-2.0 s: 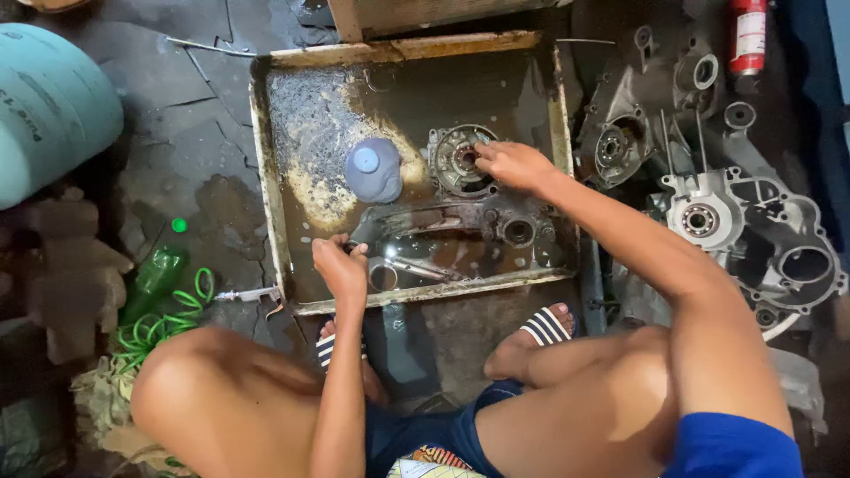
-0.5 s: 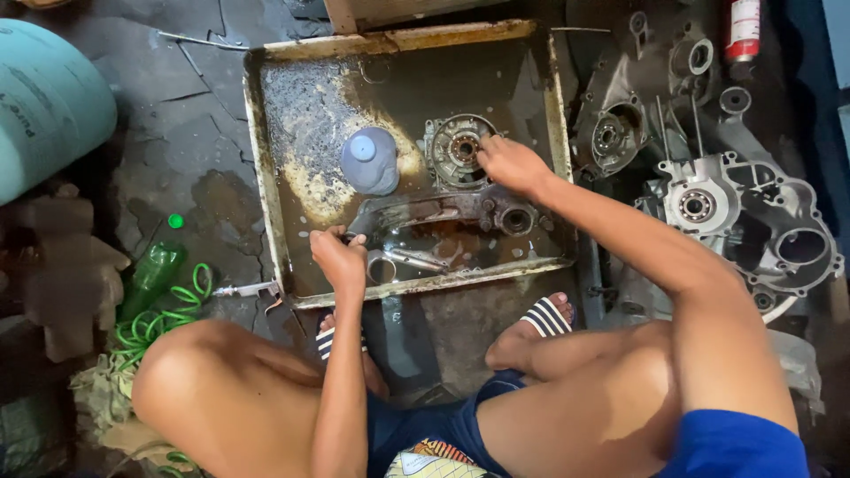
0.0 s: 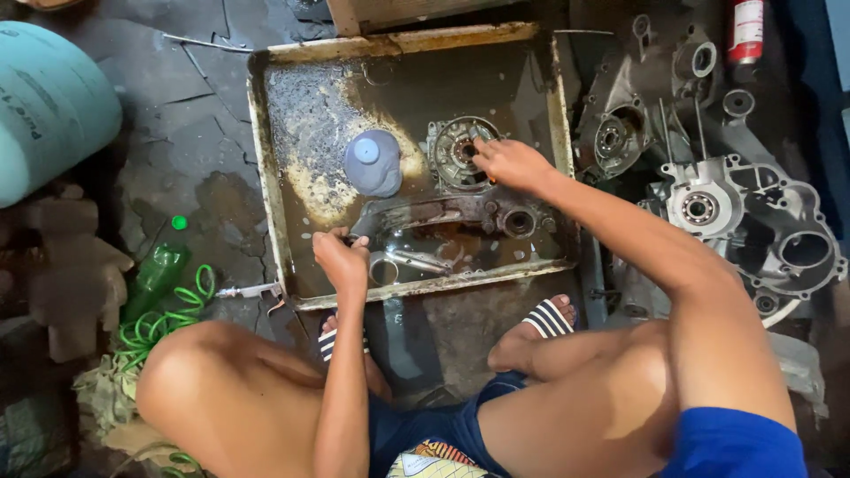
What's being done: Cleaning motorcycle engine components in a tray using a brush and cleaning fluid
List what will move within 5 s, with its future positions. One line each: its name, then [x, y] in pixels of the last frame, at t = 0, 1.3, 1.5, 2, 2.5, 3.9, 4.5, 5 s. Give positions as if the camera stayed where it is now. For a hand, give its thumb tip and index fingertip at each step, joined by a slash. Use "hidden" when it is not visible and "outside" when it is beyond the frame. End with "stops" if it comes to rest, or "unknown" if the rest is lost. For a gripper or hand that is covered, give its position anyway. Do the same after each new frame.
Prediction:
right hand: [483, 170]/[485, 162] [496, 169]/[496, 166] [499, 171]/[499, 171] [492, 170]/[492, 165] [495, 171]/[493, 166] [488, 181]/[490, 172] [479, 171]/[479, 164] [462, 166]/[469, 163]

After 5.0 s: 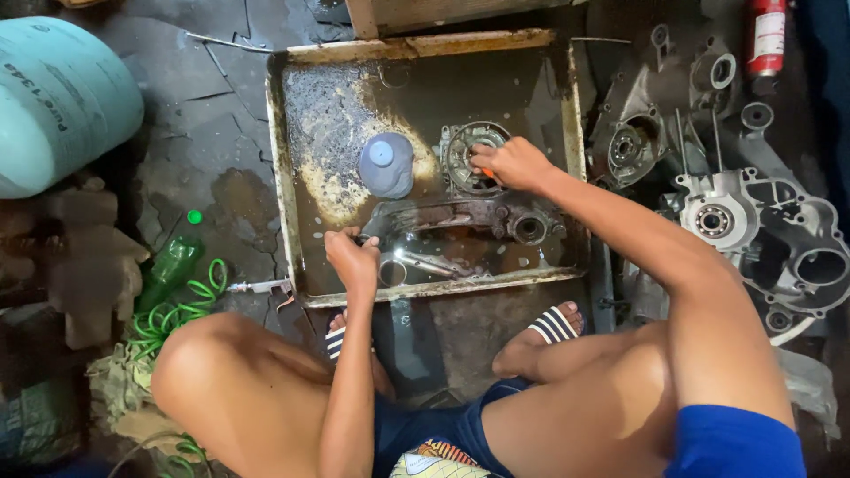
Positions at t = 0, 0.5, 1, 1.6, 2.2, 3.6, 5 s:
orange-handled cleaning brush: [483, 170] [484, 160] [478, 159] [469, 151] [466, 146] [479, 182] [466, 140]
right hand: [476, 170]/[482, 167] [474, 165]/[474, 163] [467, 163]/[465, 160] [455, 158]/[453, 155] [457, 154]/[456, 155] [475, 182]/[474, 183] [459, 147]/[458, 146]

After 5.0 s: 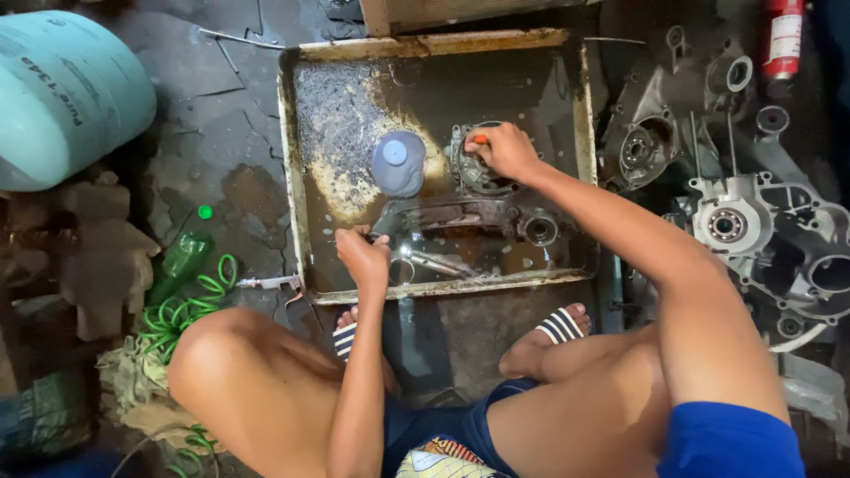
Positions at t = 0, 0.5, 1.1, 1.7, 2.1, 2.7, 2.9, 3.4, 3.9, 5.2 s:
orange-handled cleaning brush: [477, 141] [491, 129] [504, 146] [480, 149] [484, 137] [482, 146] [485, 138] [477, 148] [472, 161] [480, 144]
right hand: [470, 148]/[468, 147] [480, 132]/[478, 131] [495, 152]/[492, 149] [478, 155]/[478, 156] [471, 153]/[469, 150] [470, 157]/[468, 153] [471, 148]/[470, 147] [469, 161]/[469, 156] [469, 166]/[462, 165] [470, 156]/[469, 154]

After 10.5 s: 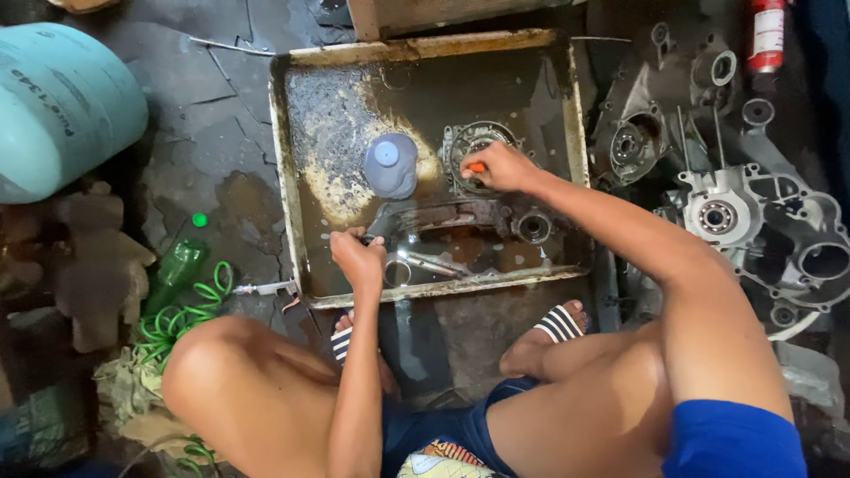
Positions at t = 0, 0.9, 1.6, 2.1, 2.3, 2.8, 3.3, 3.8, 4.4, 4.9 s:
orange-handled cleaning brush: [473, 167] [478, 152] [480, 159] [481, 159] [486, 141] [493, 133] [480, 142] [479, 168] [491, 160] [509, 163]
right hand: [467, 176]/[462, 173] [464, 163]/[465, 170] [468, 174]/[465, 171] [470, 166]/[462, 161] [471, 144]/[466, 142] [477, 133]/[470, 134] [467, 152]/[463, 158] [471, 179]/[474, 183] [486, 175]/[495, 177] [501, 168]/[510, 167]

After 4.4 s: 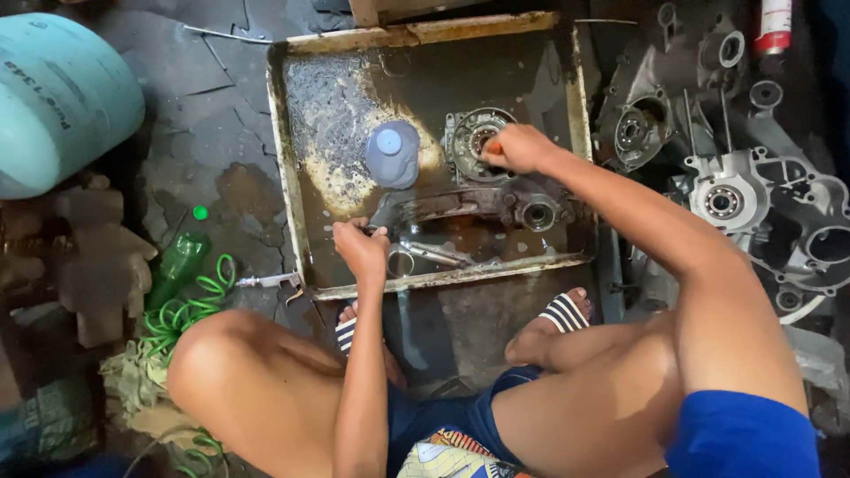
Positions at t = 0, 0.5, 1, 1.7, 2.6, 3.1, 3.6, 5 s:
orange-handled cleaning brush: [493, 149] [511, 151] [522, 157] [477, 265] [516, 278] [514, 270] [469, 280] [479, 277]
right hand: [488, 164]/[497, 167] [503, 157]/[512, 156] [512, 161]/[511, 159] [482, 282]/[485, 273] [513, 267]/[516, 259] [511, 262]/[514, 255] [462, 275]/[464, 268] [474, 270]/[476, 266]

